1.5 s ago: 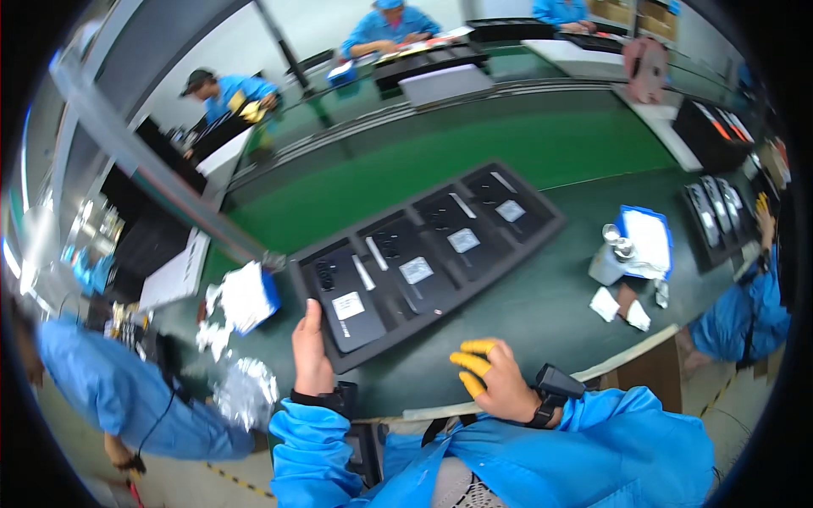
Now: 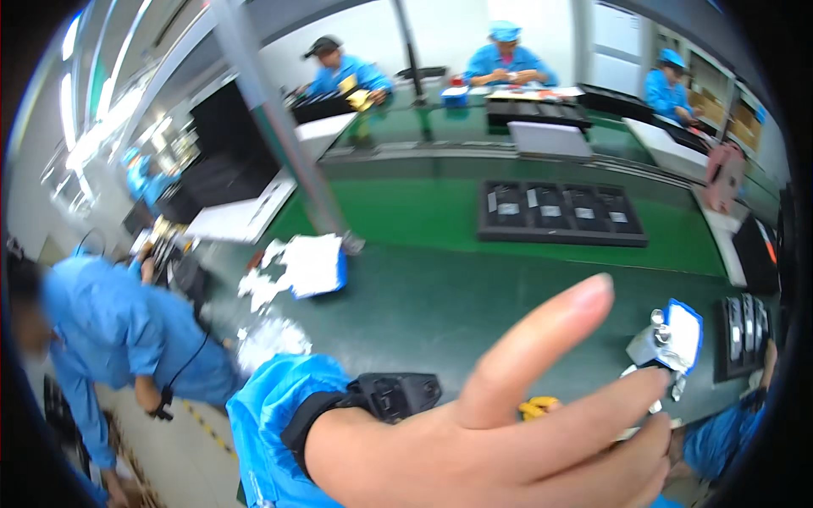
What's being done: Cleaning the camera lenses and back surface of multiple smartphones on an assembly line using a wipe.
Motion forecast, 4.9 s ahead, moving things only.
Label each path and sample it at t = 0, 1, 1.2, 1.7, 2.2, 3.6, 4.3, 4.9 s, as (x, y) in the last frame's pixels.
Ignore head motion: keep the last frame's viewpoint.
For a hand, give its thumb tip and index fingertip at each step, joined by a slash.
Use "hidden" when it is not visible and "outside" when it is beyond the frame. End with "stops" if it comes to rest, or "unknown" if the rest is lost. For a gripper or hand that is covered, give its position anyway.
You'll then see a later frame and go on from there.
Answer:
black foam four-slot tray: hidden (319, 477) (330, 476) (337, 467) stops
gray smartphone with white label: hidden (338, 429) (345, 425) (356, 418) stops
gray smartphone with white label: hidden (326, 463) (334, 459) (346, 454) stops
gray smartphone with white label: hidden (313, 495) (322, 492) (333, 488) stops
left hand: (630, 458)/(663, 407) (284, 478)/(268, 473) (284, 502)/outside outside stops
right hand: (524, 412)/(529, 403) (550, 407)/(546, 395) (527, 415)/(525, 389) (417, 427)/(404, 419) (410, 404)/(401, 401) stops

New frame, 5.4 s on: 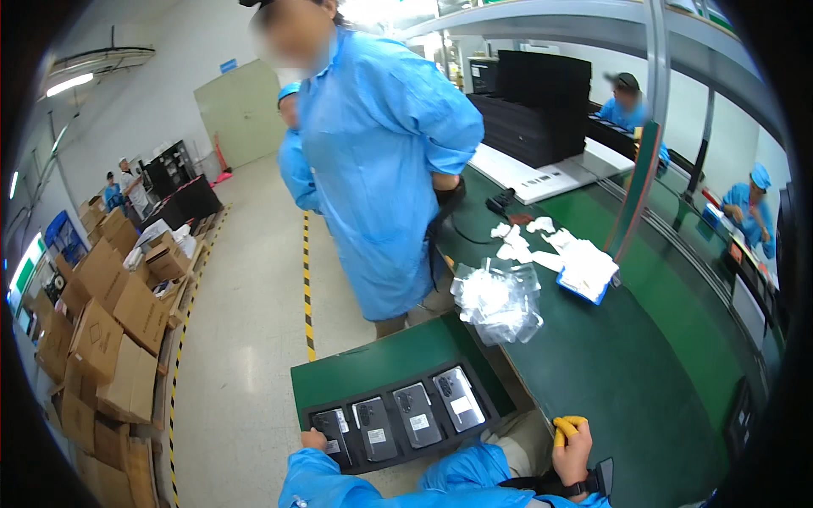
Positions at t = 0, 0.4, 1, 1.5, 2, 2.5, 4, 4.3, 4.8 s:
black foam four-slot tray: (395, 420) (392, 421) (395, 421) (393, 420) (373, 406) (548, 422) (617, 430) stops
gray smartphone with white label: (459, 399) (455, 397) (458, 398) (454, 394) (449, 396) (624, 455) (646, 481) (654, 472) (660, 466)
gray smartphone with white label: (417, 414) (413, 415) (416, 415) (412, 415) (391, 407) (566, 431) (620, 448) stops
gray smartphone with white label: (375, 428) (369, 428) (373, 429) (372, 429) (347, 413) (545, 411) (618, 404) stops
gray smartphone with white label: (333, 437) (329, 437) (331, 438) (330, 440) (304, 413) (484, 373) (590, 376) stops
left hand: (313, 429)/(308, 435) (315, 433)/(314, 435) (312, 430)/(308, 436) (312, 430)/(308, 437) (279, 393)/(276, 401) (442, 329)/(444, 322) (610, 445)/(613, 432) (620, 429)/(613, 426) (626, 439)/(616, 446)
right hand: (560, 430)/(558, 422) (551, 429)/(548, 418) (485, 433)/(498, 419) (483, 413)/(499, 409) (484, 450)/(502, 419) outside/(639, 495) (635, 504)/(650, 501) (638, 494)/(657, 489) (626, 486)/(662, 474)

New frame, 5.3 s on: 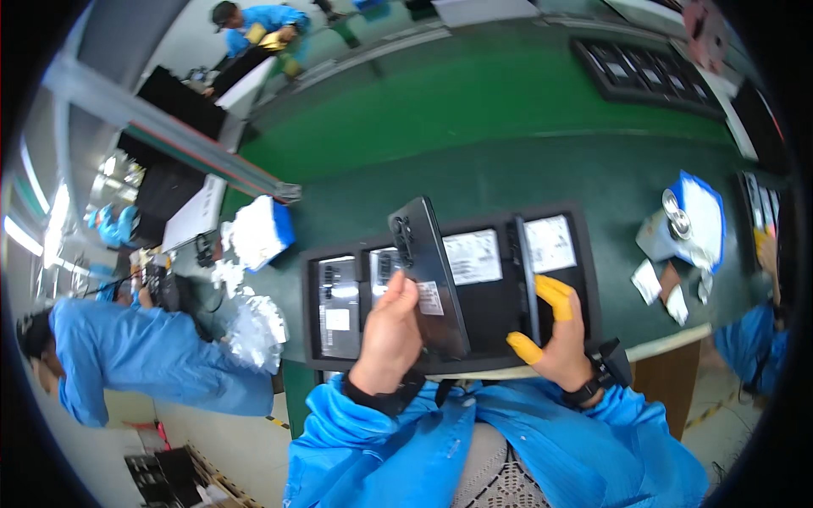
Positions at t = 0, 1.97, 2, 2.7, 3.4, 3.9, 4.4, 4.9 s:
gray smartphone with white label: (525, 279) (529, 275) (529, 275) (531, 275) (531, 277) (542, 273) (578, 279) (559, 293)
gray smartphone with white label: (429, 277) (452, 289) (451, 291) (467, 297) (471, 296) (461, 281) (455, 305) (445, 312)
left hand: (409, 278)/(419, 260) (453, 289)/(446, 268) (456, 290)/(446, 270) (470, 327)/(463, 277) (482, 328)/(465, 276) (456, 301)/(438, 272) (440, 313)/(432, 307) (437, 317)/(433, 303)
right hand: (508, 338)/(535, 286) (553, 295)/(543, 259) (551, 293)/(543, 259) (555, 292)/(543, 257) (555, 295)/(544, 261) (555, 304)/(555, 258) (573, 302)/(573, 274) (564, 305)/(564, 281)

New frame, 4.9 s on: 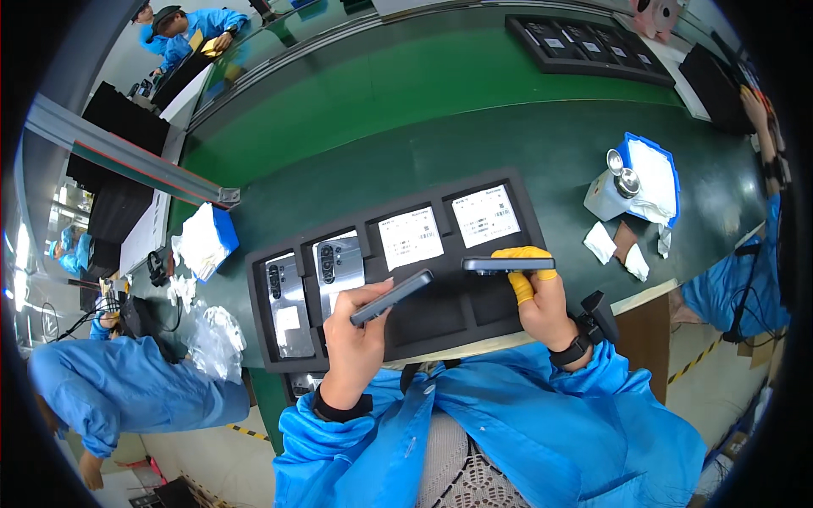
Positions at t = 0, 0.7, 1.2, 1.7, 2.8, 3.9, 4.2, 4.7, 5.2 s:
gray smartphone with white label: (508, 265) (479, 228) stops
gray smartphone with white label: (391, 297) (412, 244) (392, 248) stops
gray smartphone with white label: (340, 279) (340, 279) (345, 296) (341, 292) (329, 289) (330, 293) (330, 293) (340, 283) (332, 282)
gray smartphone with white label: (287, 307) (287, 307) (287, 307) (294, 302) (291, 292) (284, 329) (285, 327) (286, 301) (284, 304)
left hand: (385, 303)/(378, 290) (398, 251)/(396, 227) (355, 298)/(335, 271) (286, 320)/(275, 318) (305, 298)/(298, 313) (282, 324)/(297, 316) (285, 323)/(299, 315) (267, 316)/(282, 298) (267, 318)/(279, 301)
right hand: (516, 277)/(512, 252) (494, 255)/(495, 219) (482, 268)/(485, 236) (424, 315)/(412, 287) (343, 348)/(341, 290) (342, 357)/(340, 294) (337, 342)/(345, 272) (360, 271)/(361, 251) (357, 263)/(347, 256)

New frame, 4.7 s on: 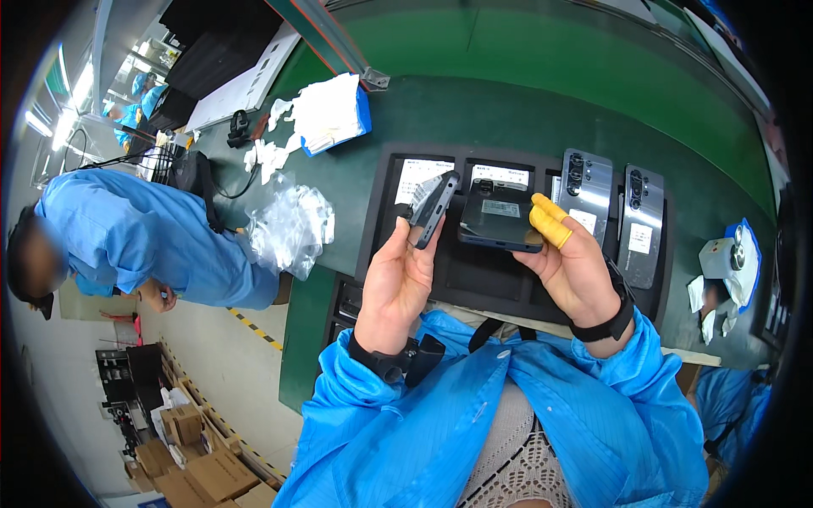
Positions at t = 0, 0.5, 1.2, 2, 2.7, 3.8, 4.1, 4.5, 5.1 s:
gray smartphone with white label: (499, 216) (500, 212) (517, 216) (530, 245) (529, 248) (566, 242) (561, 246) (543, 243) (533, 242)
gray smartphone with white label: (432, 210) (426, 212) (444, 216) (472, 225) (477, 226) (474, 213) (470, 226) (448, 228) (401, 235)
left hand: (395, 217)/(419, 205) (392, 220)/(413, 206) (408, 223)/(425, 209) (487, 249)/(464, 213) (508, 288)/(470, 217) (445, 239)/(437, 225) (423, 242)/(440, 221) (425, 241)/(420, 222) (394, 235)/(403, 177)
right hand: (542, 214)/(532, 195) (545, 205)/(529, 193) (552, 232)/(540, 194) (548, 236)/(533, 223) (548, 237)/(532, 224) (574, 257)/(582, 224) (568, 274)/(579, 244) (559, 272)/(573, 243) (550, 259)/(560, 230)

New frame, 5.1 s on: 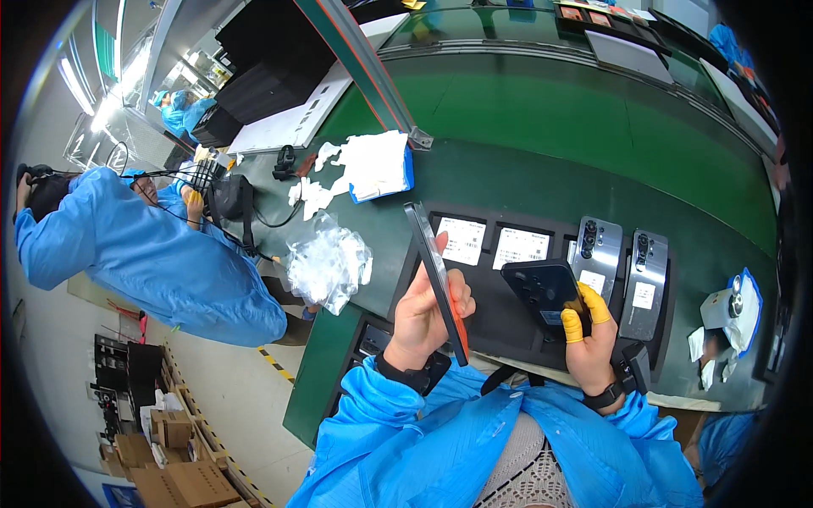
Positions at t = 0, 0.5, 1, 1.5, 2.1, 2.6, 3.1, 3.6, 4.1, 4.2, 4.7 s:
gray smartphone with white label: (549, 297) (560, 251) (523, 254) stops
gray smartphone with white label: (437, 283) (447, 244) (462, 237) stops
clear protective film: hidden hidden hidden (647, 289) (647, 289) (651, 289) (724, 210) (640, 316) (570, 400) (572, 402) (581, 372)
left hand: (432, 282)/(443, 233) (437, 243)/(437, 209) (424, 263)/(416, 231) (401, 287)/(403, 257) (580, 352)/(594, 336) (614, 396)/(636, 347) (606, 404)/(639, 351) (607, 383)/(635, 324) (556, 399)/(554, 387) (558, 398)/(557, 383) (574, 360)/(576, 346)
right hand: (562, 312)/(573, 287) (570, 261)/(576, 230) (574, 289)/(572, 252) (596, 384)/(599, 363) (623, 352)/(623, 340) (662, 307)/(658, 309) (738, 177)/(736, 181) (629, 365)/(628, 358) (573, 338)/(576, 320) (567, 337)/(571, 323) (593, 310)/(596, 309)

